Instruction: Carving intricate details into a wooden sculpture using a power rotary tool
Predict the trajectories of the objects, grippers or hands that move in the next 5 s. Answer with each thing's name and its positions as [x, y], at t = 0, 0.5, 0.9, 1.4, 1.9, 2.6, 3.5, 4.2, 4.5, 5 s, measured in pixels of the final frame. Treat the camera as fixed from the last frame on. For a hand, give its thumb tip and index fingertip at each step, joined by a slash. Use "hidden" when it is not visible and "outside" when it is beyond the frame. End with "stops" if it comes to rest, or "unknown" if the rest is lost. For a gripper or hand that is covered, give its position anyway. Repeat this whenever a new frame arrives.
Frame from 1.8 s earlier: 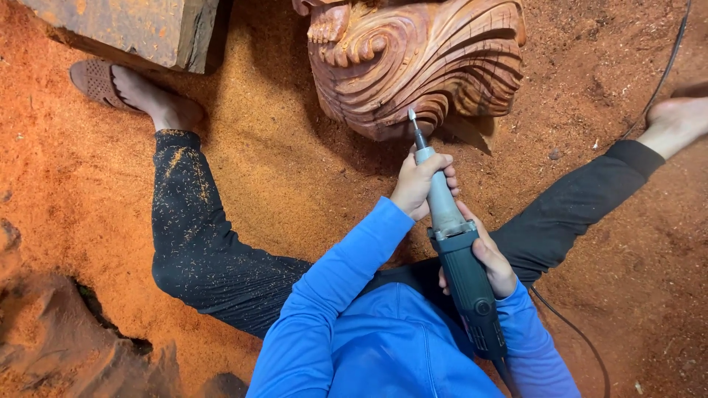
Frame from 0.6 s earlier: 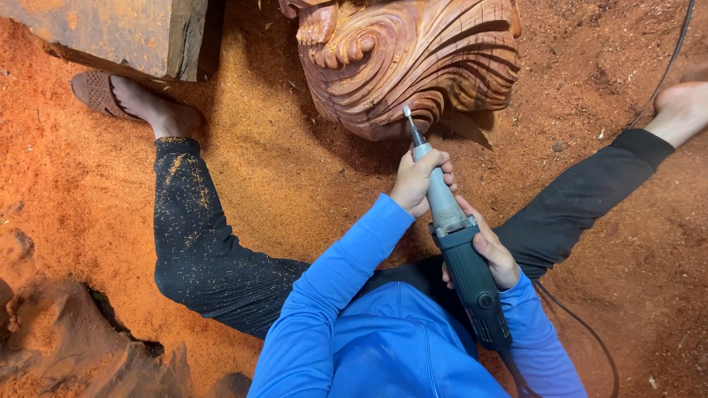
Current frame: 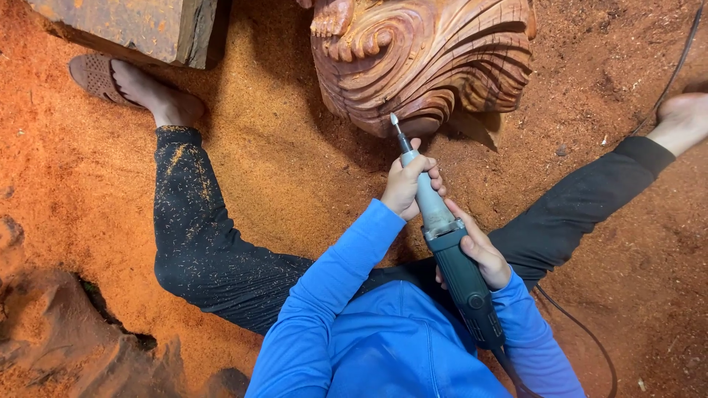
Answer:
teal and gray corded rotary tool: [446, 240] [429, 237] [430, 239] [453, 258] [403, 235] [398, 232] [440, 248] [445, 244] [454, 243] [476, 234]
left hand: [432, 161]/[429, 146] [413, 159]/[414, 161] [413, 164]/[407, 147] [446, 178]/[441, 153] [386, 161]/[385, 143] [385, 160]/[386, 142] [429, 168]/[428, 147] [431, 166]/[426, 142] [442, 162]/[437, 140] [471, 151]/[459, 132]
right hand: [468, 236]/[450, 199] [447, 233]/[430, 198] [446, 236]/[430, 200] [474, 258]/[458, 217] [413, 234]/[400, 199] [406, 230]/[396, 195] [455, 245]/[441, 206] [457, 242]/[444, 201] [469, 242]/[454, 199] [500, 232]/[483, 191]

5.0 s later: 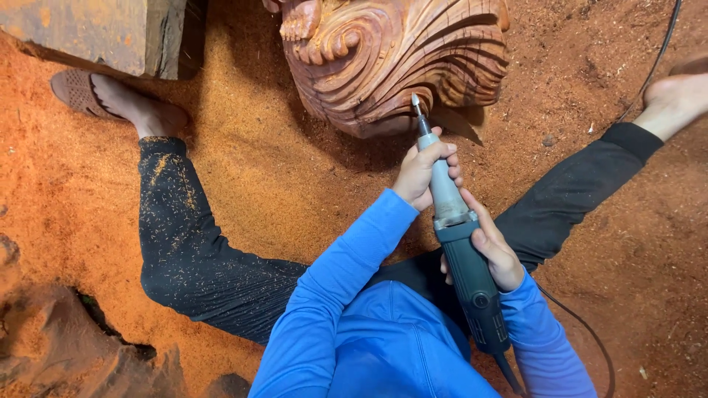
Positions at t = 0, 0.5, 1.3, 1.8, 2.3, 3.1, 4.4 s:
teal and gray corded rotary tool: [457, 231] [472, 230] [496, 217] [495, 216] [470, 250] [368, 220] [366, 223]
left hand: [450, 149]/[439, 130] [443, 147]/[436, 129] [478, 131]/[468, 121] [484, 132]/[472, 126] [464, 170]/[474, 162] [353, 153]/[357, 159] [356, 154]/[358, 160]
right hand: [478, 229]/[462, 188] [492, 224]/[464, 188] [525, 208]/[499, 174] [525, 209]/[501, 176] [482, 258]/[472, 213] [365, 226]/[367, 185] [360, 230]/[367, 188]

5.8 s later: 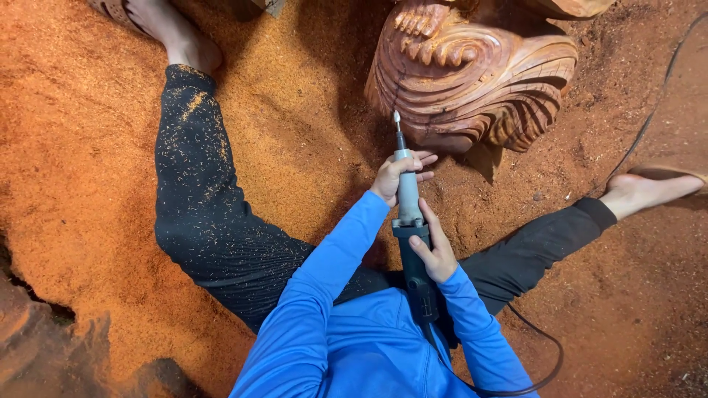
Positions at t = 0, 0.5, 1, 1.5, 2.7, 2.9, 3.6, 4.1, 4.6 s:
teal and gray corded rotary tool: [412, 232] [421, 240] [432, 242] [434, 244] [459, 245] [464, 244] [454, 241] [474, 239] [497, 238]
left hand: [418, 165]/[416, 168] [429, 172]/[427, 175] [443, 174]/[442, 176] [445, 177]/[444, 180] [460, 171]/[466, 157] [460, 174]/[467, 177] [458, 171]/[459, 162] [474, 168]/[472, 170] [499, 164]/[497, 166]
right hand: [410, 238]/[420, 200] [419, 246]/[431, 207] [431, 250]/[442, 209] [434, 253]/[444, 212] [464, 252]/[463, 208] [475, 247]/[463, 206] [457, 242]/[456, 201] [474, 243]/[473, 200] [498, 242]/[497, 198]

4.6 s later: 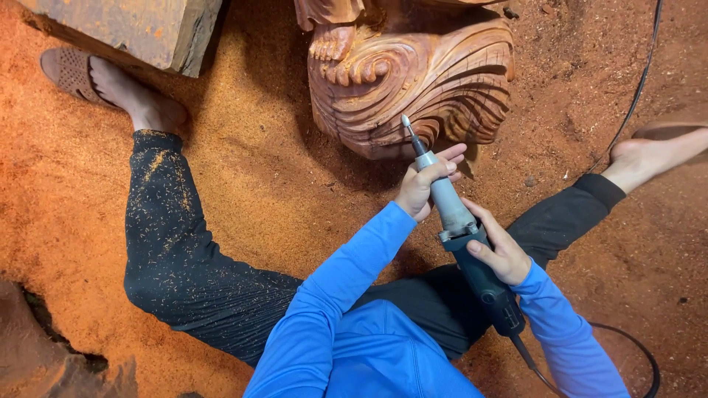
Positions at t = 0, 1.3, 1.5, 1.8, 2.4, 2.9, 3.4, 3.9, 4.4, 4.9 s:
teal and gray corded rotary tool: [465, 240] [503, 229] [508, 224] [522, 222] [534, 219] [500, 252] [397, 285] [364, 255] [349, 249] [350, 247]
left hand: [452, 165]/[454, 167] [483, 150]/[487, 136] [487, 146]/[495, 131] [506, 139]/[515, 127] [532, 137]/[538, 129] [534, 178]/[520, 182] [394, 214]/[404, 205] [351, 188]/[366, 179] [337, 185]/[337, 193] [342, 179]/[343, 189]
right hand: [465, 244]/[461, 198] [494, 236]/[492, 182] [510, 235]/[507, 184] [525, 226]/[524, 180] [542, 221]/[540, 180] [500, 259]/[506, 214] [398, 302]/[396, 250] [375, 329]/[387, 265] [356, 311]/[374, 261] [351, 305]/[373, 255]

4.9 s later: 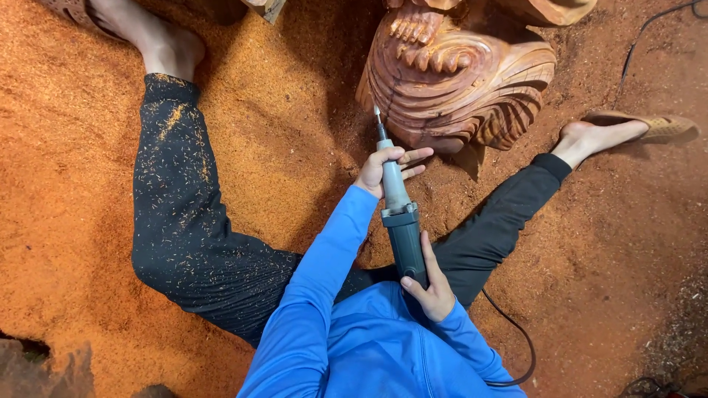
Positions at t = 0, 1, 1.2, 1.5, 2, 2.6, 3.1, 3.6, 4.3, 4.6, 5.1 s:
teal and gray corded rotary tool: [400, 220] [418, 222] [419, 221] [426, 221] [438, 221] [451, 224] [462, 227] [473, 229] [487, 227] [494, 226] [504, 222]
left hand: [398, 150]/[397, 161] [412, 152]/[407, 160] [413, 153]/[409, 161] [419, 152]/[414, 159] [427, 150]/[421, 158] [430, 156]/[436, 154] [437, 160]/[437, 160] [442, 160]/[446, 156] [451, 160]/[464, 146] [456, 160]/[465, 148] [457, 158]/[466, 148]
right hand: [398, 278]/[423, 230] [427, 281]/[444, 232] [429, 281]/[445, 231] [440, 282]/[454, 232] [458, 287]/[466, 234] [479, 293]/[483, 234] [492, 299]/[495, 237] [508, 301]/[506, 237] [534, 299]/[525, 234] [543, 297]/[534, 232] [559, 291]/[541, 227]

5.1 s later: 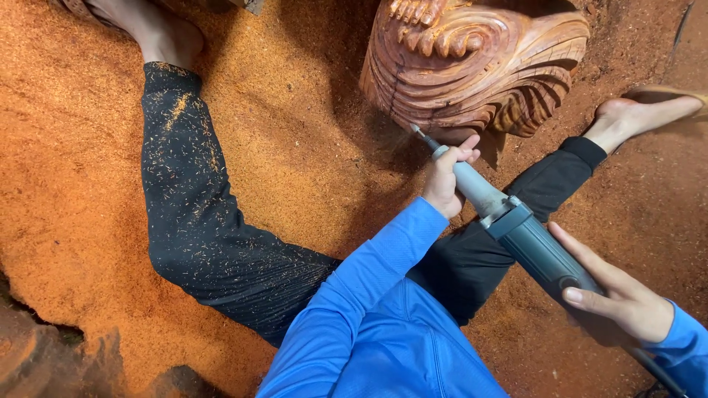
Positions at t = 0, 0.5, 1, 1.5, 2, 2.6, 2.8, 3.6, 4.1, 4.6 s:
teal and gray corded rotary tool: [511, 221] [522, 220] [531, 219] [540, 219] [547, 222] [549, 295] [514, 287] [405, 225] [405, 217] [432, 215]
left hand: [463, 154]/[474, 142] [468, 154]/[479, 138] [474, 154]/[480, 137] [480, 154]/[485, 138] [487, 157]/[490, 140] [547, 207]/[548, 202] [515, 206]/[522, 197] [386, 146]/[421, 143] [384, 145]/[419, 142] [402, 148]/[427, 141]
right hand: [567, 295]/[551, 226] [584, 289]/[564, 223] [598, 287]/[570, 217] [607, 285]/[583, 216] [619, 289]/[591, 217] [613, 352]/[570, 297] [563, 319]/[518, 294] [410, 342]/[446, 311] [415, 335]/[450, 302] [461, 317]/[501, 287]

